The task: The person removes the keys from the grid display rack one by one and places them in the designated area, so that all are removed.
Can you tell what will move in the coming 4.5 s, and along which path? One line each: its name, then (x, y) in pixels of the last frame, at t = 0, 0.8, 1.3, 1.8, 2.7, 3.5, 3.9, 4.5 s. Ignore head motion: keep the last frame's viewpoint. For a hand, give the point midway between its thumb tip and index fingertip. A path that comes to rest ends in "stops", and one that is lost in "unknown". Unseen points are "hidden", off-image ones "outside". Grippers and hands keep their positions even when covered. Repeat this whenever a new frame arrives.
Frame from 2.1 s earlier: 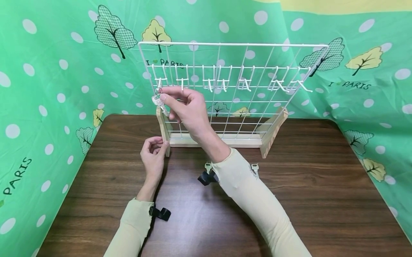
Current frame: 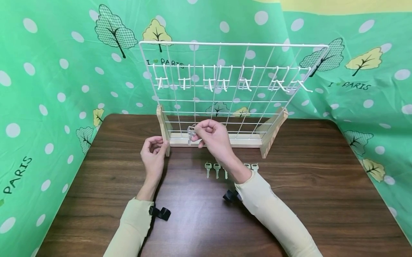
silver key: (191, 134) (200, 151) (200, 157) (198, 164) (200, 164) (199, 168) stops
right hand: (200, 130) (210, 146) (210, 153) (208, 160) (209, 160) (209, 163) stops

